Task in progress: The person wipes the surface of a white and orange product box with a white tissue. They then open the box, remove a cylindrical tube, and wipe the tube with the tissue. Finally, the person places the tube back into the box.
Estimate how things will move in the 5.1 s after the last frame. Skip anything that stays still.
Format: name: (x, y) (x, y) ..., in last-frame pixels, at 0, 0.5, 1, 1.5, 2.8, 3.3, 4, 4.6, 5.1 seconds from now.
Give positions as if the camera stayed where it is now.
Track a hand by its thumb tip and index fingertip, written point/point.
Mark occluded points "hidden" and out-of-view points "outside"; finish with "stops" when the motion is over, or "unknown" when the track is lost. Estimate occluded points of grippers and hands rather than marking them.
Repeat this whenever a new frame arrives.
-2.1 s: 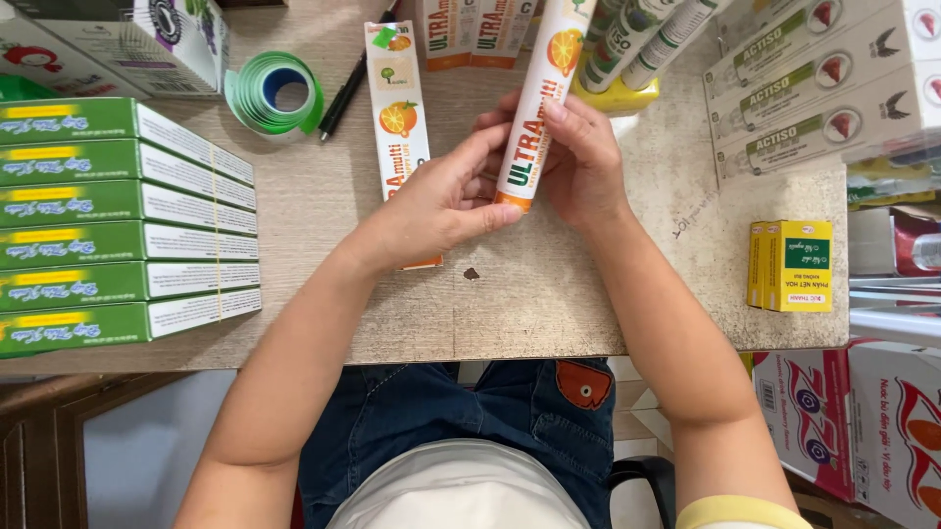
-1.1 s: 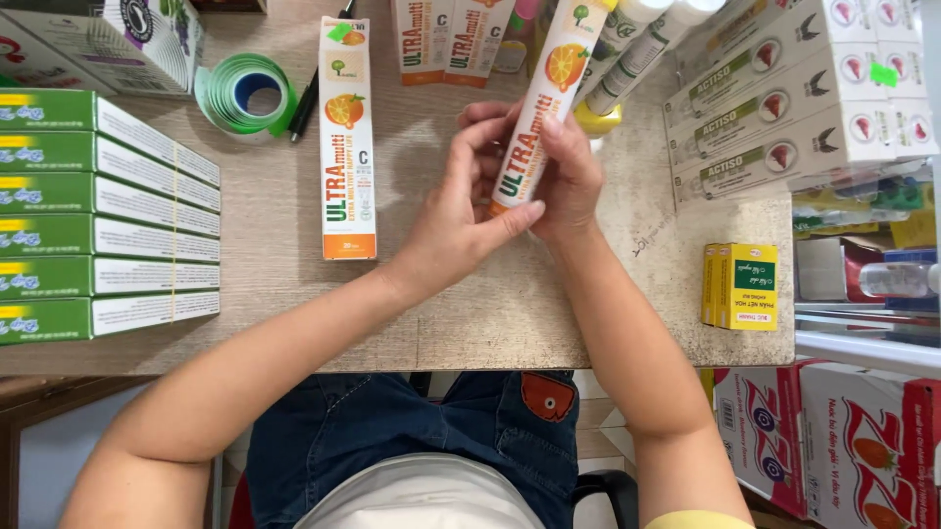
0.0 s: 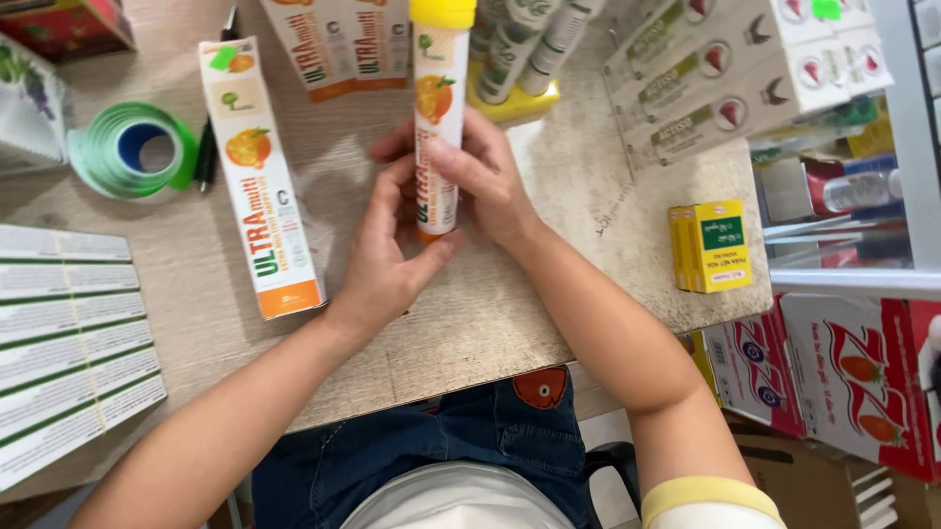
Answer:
white and orange tube with yellow cap: (438, 118) (422, 125) (417, 132) (432, 133) (441, 131) (440, 133) (441, 135) (438, 132) (446, 138)
right hand: (436, 146)/(408, 126) (430, 149)/(403, 123) (425, 154)/(400, 132) (446, 139)/(404, 126) (455, 117)/(415, 121) (452, 117)/(412, 120) (451, 117)/(401, 85) (461, 122)/(425, 81) (469, 119)/(418, 82)

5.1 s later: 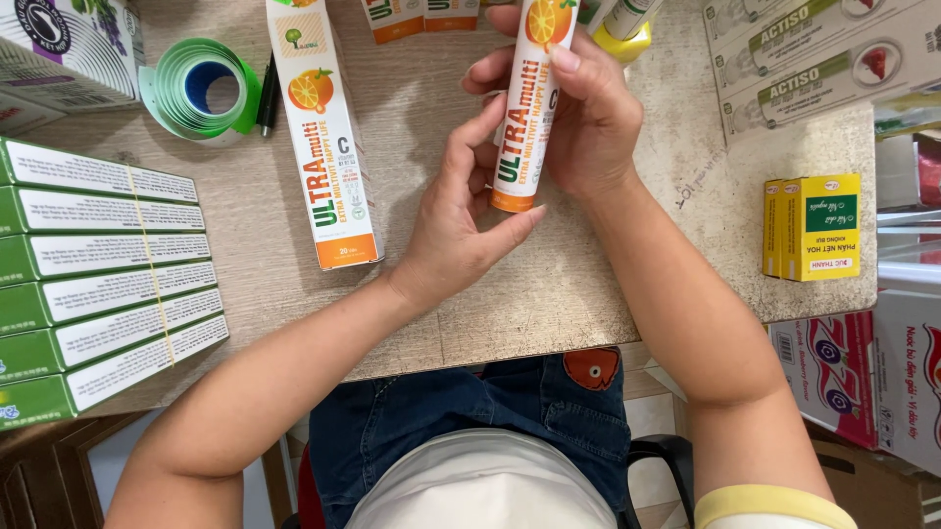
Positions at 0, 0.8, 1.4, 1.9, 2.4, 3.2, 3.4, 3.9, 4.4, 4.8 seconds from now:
left hand: (541, 216)/(502, 102) (527, 209)/(508, 105) (530, 205)/(502, 102) (537, 208)/(499, 98) (532, 203)/(501, 103) (531, 201)/(496, 92) (529, 202)/(485, 90) (528, 206)/(492, 91) (528, 197)/(509, 99) (517, 182)/(506, 105)
right hand: (568, 57)/(509, 13) (567, 69)/(504, 7) (564, 68)/(502, 11) (558, 76)/(503, 8) (556, 84)/(507, 13) (537, 70)/(501, 18) (522, 69)/(505, 23) (512, 82)/(512, 35) (505, 86)/(503, 50) (560, 24)/(491, 39)

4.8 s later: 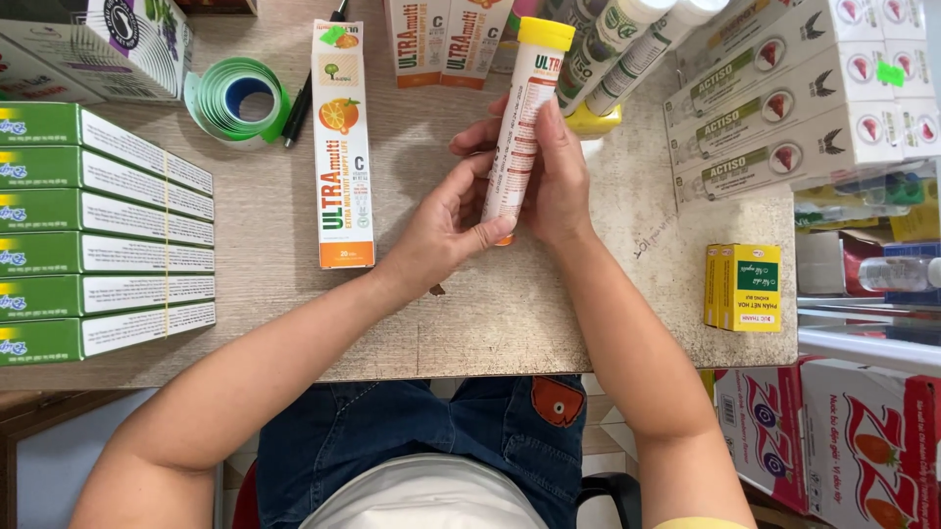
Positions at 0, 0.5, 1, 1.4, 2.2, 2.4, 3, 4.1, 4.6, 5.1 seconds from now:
left hand: (509, 221)/(505, 159) (511, 228)/(507, 157) (510, 230)/(510, 160) (520, 259)/(509, 158) (525, 262)/(509, 159) (524, 258)/(509, 160) (515, 253)/(503, 157) (518, 259)/(502, 156) (521, 260)/(501, 157) (513, 244)/(505, 160)
right hand: (556, 104)/(500, 107) (551, 108)/(498, 100) (544, 114)/(489, 124) (546, 115)/(493, 130) (551, 111)/(494, 127) (550, 112)/(494, 126) (532, 123)/(497, 112) (548, 112)/(489, 96) (540, 119)/(501, 103) (539, 123)/(492, 124)

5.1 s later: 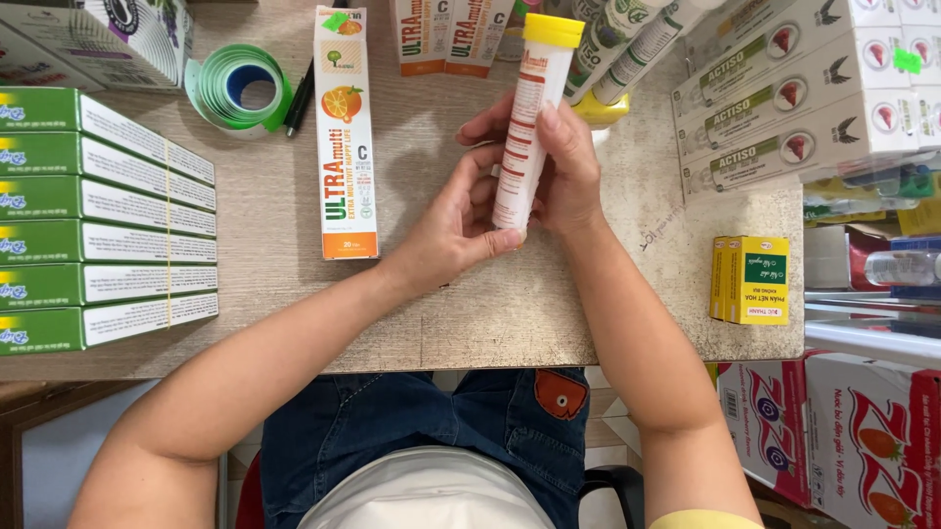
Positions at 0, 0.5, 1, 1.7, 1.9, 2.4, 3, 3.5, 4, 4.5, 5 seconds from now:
white and orange tube with yellow cap: (528, 132) (534, 142) (531, 135) (538, 142) (537, 144) (538, 142) (535, 145) (534, 145) (541, 146) (541, 147) (534, 151)
left hand: (522, 235)/(514, 150) (523, 233)/(523, 158) (517, 219)/(529, 159) (530, 240)/(525, 167) (529, 237)/(525, 166) (527, 231)/(526, 167) (531, 247)/(523, 161) (528, 243)/(526, 164) stops
right hand: (551, 111)/(502, 112) (554, 119)/(499, 122) (561, 104)/(504, 117) (561, 113)/(496, 122) (561, 113)/(495, 124) (560, 113)/(510, 131) (552, 117)/(510, 134) (547, 118)/(511, 132) (561, 111)/(519, 131) (589, 95)/(521, 136) (571, 102)/(508, 133)

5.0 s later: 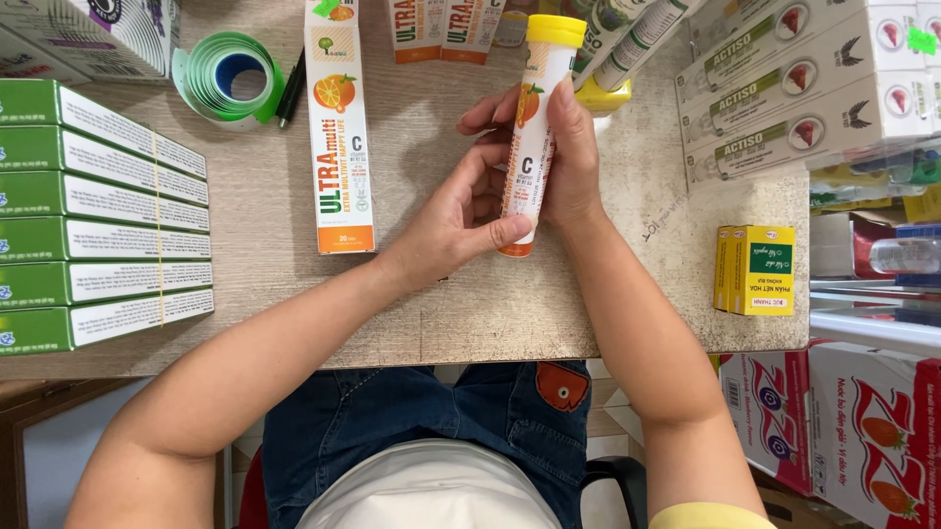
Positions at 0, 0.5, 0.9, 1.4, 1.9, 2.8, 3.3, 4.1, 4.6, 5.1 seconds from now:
right hand: (572, 84)/(507, 118) (574, 86)/(504, 113) (569, 89)/(503, 117) (566, 93)/(502, 116) (562, 93)/(504, 122) (563, 94)/(499, 113) (548, 114)/(491, 123) (572, 90)/(511, 111) (567, 94)/(514, 115) (587, 78)/(519, 119)

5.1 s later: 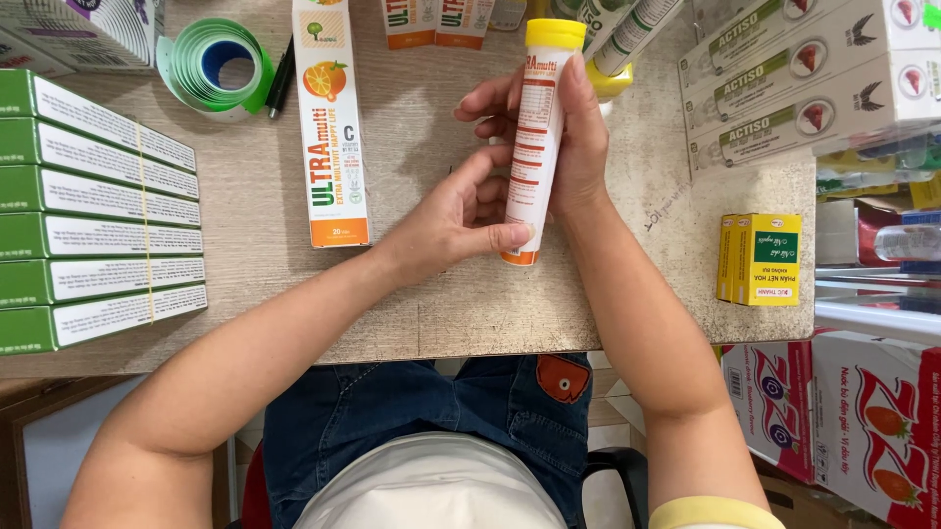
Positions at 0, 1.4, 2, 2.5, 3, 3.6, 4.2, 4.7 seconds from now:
white and orange tube with yellow cap: (537, 143) (532, 150) (528, 154) (513, 169) (531, 160) (556, 160) (540, 154) (524, 161)
left hand: (525, 231)/(528, 157) (505, 179)/(527, 158) (509, 189)/(528, 147) (497, 168)/(509, 176) (506, 191)/(532, 148) (529, 273)/(541, 147) (513, 194)/(529, 142) (500, 170)/(525, 181)
right hand: (588, 61)/(517, 105) (581, 65)/(518, 95) (600, 52)/(519, 79) (577, 65)/(506, 88) (608, 55)/(528, 96) (628, 48)/(541, 85) (619, 48)/(535, 81) (596, 57)/(524, 90)

